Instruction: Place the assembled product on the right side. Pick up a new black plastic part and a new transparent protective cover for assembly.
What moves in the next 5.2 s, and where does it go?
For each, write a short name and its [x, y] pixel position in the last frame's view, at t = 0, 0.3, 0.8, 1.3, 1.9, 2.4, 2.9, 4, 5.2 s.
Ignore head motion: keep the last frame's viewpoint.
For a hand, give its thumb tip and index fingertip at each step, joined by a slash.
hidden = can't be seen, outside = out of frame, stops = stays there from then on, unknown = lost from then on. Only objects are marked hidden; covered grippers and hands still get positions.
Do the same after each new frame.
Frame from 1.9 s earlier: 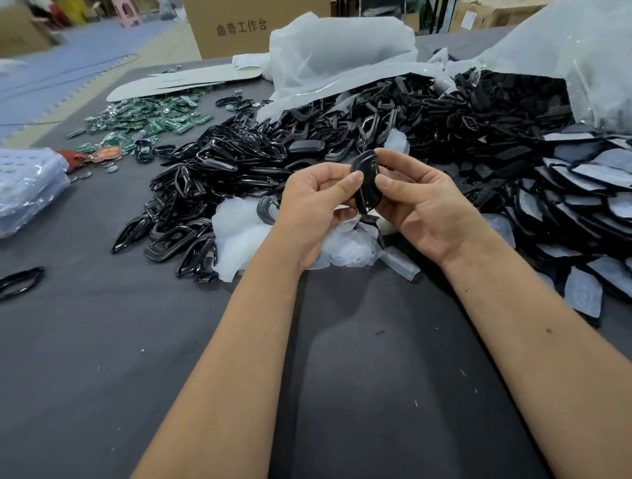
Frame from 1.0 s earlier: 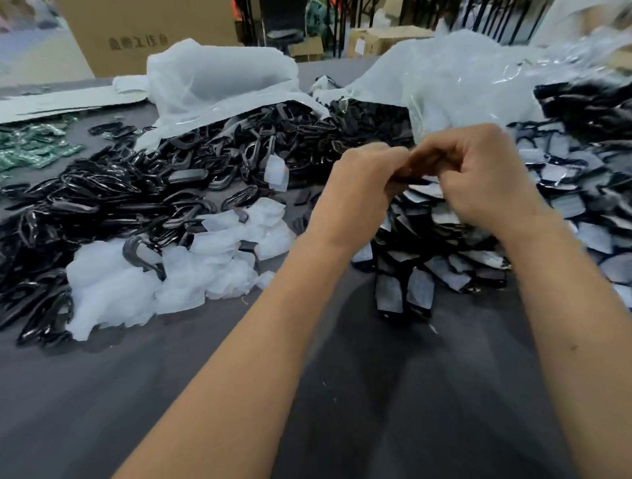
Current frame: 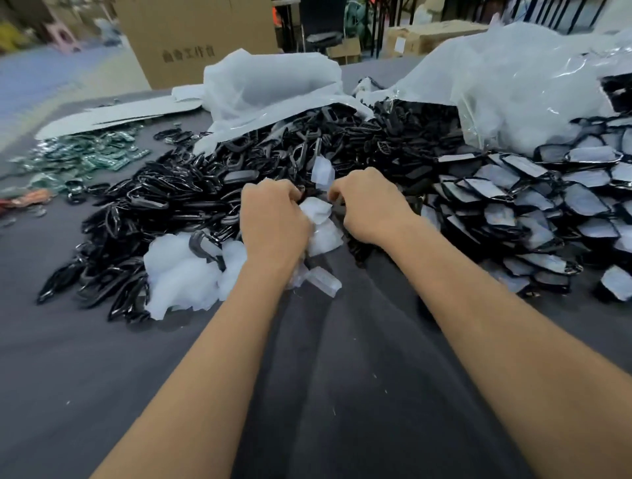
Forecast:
black plastic key fob shell: hidden hidden [249, 190] [252, 221] [273, 211] [277, 215] [279, 211] [292, 212] [247, 196]
small black button insert: hidden hidden [300, 187] [283, 206] [280, 211] [280, 215] [280, 212] [293, 211] [249, 195]
left hand: [282, 203]/[297, 194] [281, 197]/[287, 175] [252, 202]/[259, 166] [237, 215]/[249, 204] [257, 216]/[266, 201] [266, 212]/[271, 209] [271, 210]/[272, 205] [291, 217]/[284, 210] [246, 205]/[240, 191]
right hand: [355, 208]/[334, 199] [351, 201]/[340, 198] [305, 192]/[294, 178] [286, 219]/[282, 194] [288, 210]/[293, 204] [287, 214]/[292, 212] [285, 210]/[297, 210] [297, 214]/[301, 204] [312, 195]/[319, 199]

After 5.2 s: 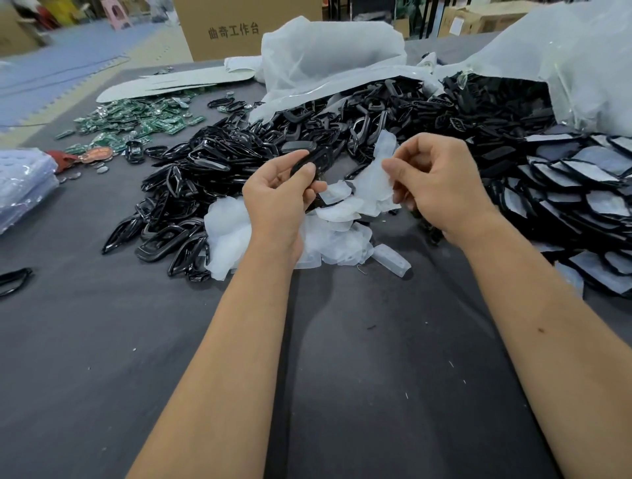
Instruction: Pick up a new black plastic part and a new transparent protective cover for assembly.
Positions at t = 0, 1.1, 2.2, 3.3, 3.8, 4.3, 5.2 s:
black plastic key fob shell: [315, 163] [302, 160] [328, 178] [339, 180] [343, 184] [350, 183] [351, 183]
small black button insert: [317, 162] [304, 158] [331, 176] [341, 179] hidden hidden hidden
translucent protective cover: [376, 182] [352, 190] [366, 174] [361, 179] [351, 182] stops
left hand: [312, 172]/[308, 157] [299, 169]/[295, 156] [321, 185]/[320, 172] [332, 188]/[335, 168] [317, 156]/[349, 169] [343, 177]/[358, 167] [350, 183]/[357, 168]
right hand: [385, 166]/[394, 171] [360, 175]/[359, 189] [365, 177]/[361, 183] [373, 171]/[362, 172] [360, 173]/[373, 180] stops

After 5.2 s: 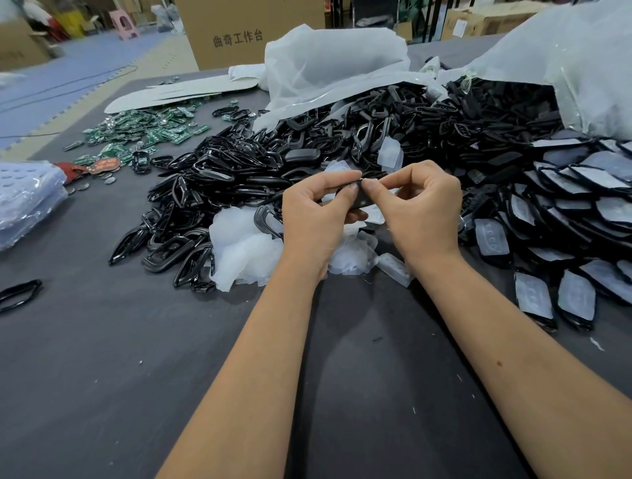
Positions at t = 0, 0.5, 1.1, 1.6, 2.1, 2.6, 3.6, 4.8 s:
black plastic key fob shell: [355, 193] [356, 192] [364, 190] [362, 191] [362, 194] [359, 195] [348, 172] [361, 188]
small black button insert: hidden hidden hidden hidden hidden hidden [350, 172] [363, 186]
left hand: [354, 192]/[361, 178] [345, 192]/[359, 176] [353, 192]/[368, 175] [356, 191]/[360, 178] [352, 194]/[360, 179] [351, 197]/[360, 181] [338, 181]/[344, 177] [352, 192]/[355, 186]
right hand: [363, 178]/[379, 187] [365, 181]/[388, 187] [368, 187]/[374, 188] [375, 183]/[372, 187] [374, 189]/[374, 189] [368, 191]/[367, 188] [364, 183]/[352, 190] [375, 197]/[368, 174]

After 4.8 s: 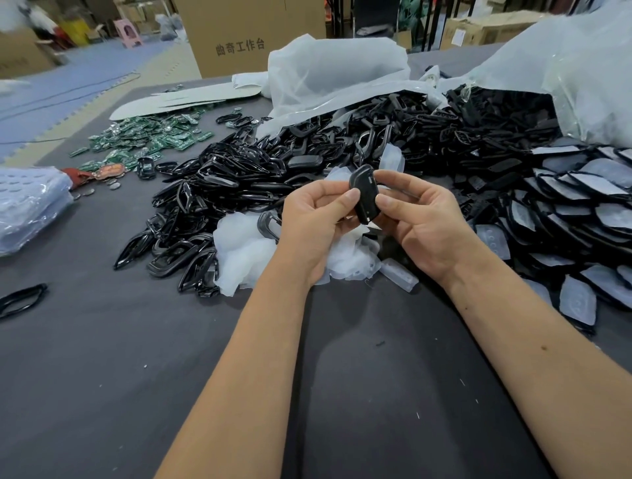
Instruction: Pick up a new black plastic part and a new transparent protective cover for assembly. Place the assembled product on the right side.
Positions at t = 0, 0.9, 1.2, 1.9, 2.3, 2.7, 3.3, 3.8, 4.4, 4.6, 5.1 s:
black plastic key fob shell: [364, 193] [365, 196] [369, 195] [619, 166] hidden hidden hidden hidden hidden hidden hidden
black plastic key fob shell: hidden hidden hidden hidden hidden hidden hidden [324, 206] [333, 185] [327, 182] [351, 197]
small black button insert: hidden hidden hidden hidden hidden hidden hidden [395, 179] [361, 184] [363, 184] [357, 197]
left hand: [356, 197]/[359, 191] [353, 200]/[356, 199] [357, 201]/[358, 197] [577, 174]/[594, 178] [472, 169]/[488, 162] [300, 197]/[316, 185] [305, 189]/[301, 185] [326, 204]/[307, 187] [337, 198]/[320, 181] [325, 196]/[322, 179] [323, 204]/[344, 181]
right hand: [378, 202]/[371, 180] [378, 206]/[372, 177] [383, 208]/[379, 167] outside/[606, 173] [547, 153]/[508, 147] [397, 192]/[366, 174] [375, 194]/[357, 188] [391, 189]/[388, 175] [374, 193]/[372, 183] [373, 194]/[376, 186] [370, 196]/[371, 191]

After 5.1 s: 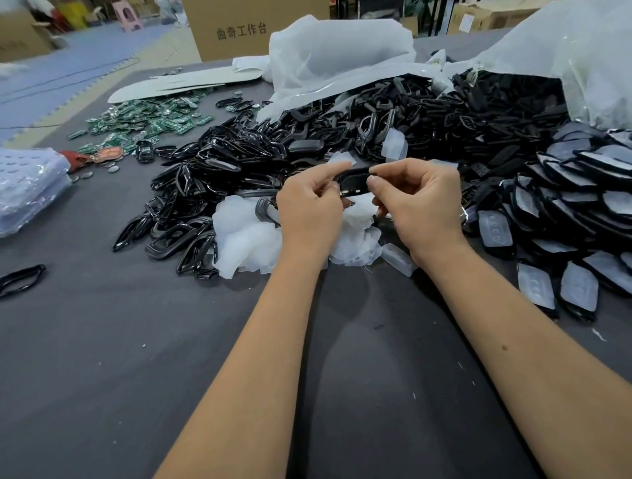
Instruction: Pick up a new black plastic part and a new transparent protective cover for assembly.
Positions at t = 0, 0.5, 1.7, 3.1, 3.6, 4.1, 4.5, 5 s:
black plastic key fob shell: [352, 182] [357, 179] [319, 167] [334, 177] [335, 178] [336, 179] [337, 181] [341, 181]
small black button insert: [357, 182] [359, 179] [322, 165] [337, 176] [338, 177] [338, 178] [339, 180] hidden
translucent protective cover: hidden hidden [376, 208] [378, 168] [372, 175] [363, 177] [366, 176] [353, 178]
left hand: [323, 189]/[345, 165] [349, 189]/[354, 169] [314, 171]/[312, 155] [323, 191]/[331, 167] [324, 190]/[329, 169] [326, 191]/[330, 170] [333, 191]/[335, 166] [325, 189]/[345, 168]
right hand: [371, 181]/[372, 176] [369, 181]/[379, 169] [367, 219]/[352, 208] [380, 178]/[400, 177] [361, 183]/[369, 167] [377, 162]/[365, 168] [377, 165]/[377, 169] [367, 171]/[362, 174]

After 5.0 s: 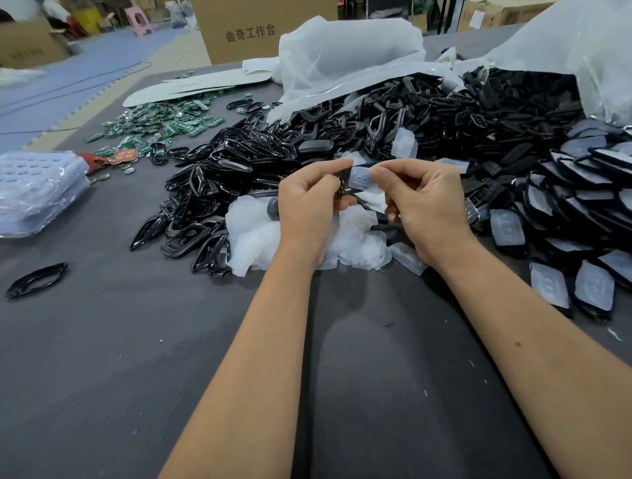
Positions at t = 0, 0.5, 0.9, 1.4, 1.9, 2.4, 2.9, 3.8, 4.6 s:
black plastic key fob shell: [351, 181] [358, 187] [359, 189] [361, 189] [358, 187] [363, 185] [360, 187] [377, 177] [352, 172]
translucent protective cover: [362, 178] [362, 187] [362, 189] [364, 189] [361, 187] [364, 187] [363, 187] [376, 176] hidden
left hand: [335, 189]/[354, 168] [337, 186]/[363, 170] [352, 187]/[365, 171] [356, 190]/[364, 174] [350, 188]/[357, 174] [356, 185]/[358, 175] [351, 187]/[354, 176] [357, 174]/[363, 161] [342, 164]/[346, 173]
right hand: [376, 171]/[372, 173] [371, 172]/[383, 181] [373, 172]/[384, 184] [372, 171]/[386, 184] [370, 169]/[390, 182] [364, 180]/[376, 186] [376, 176]/[370, 188] [383, 173]/[395, 163] [363, 175]/[361, 185]

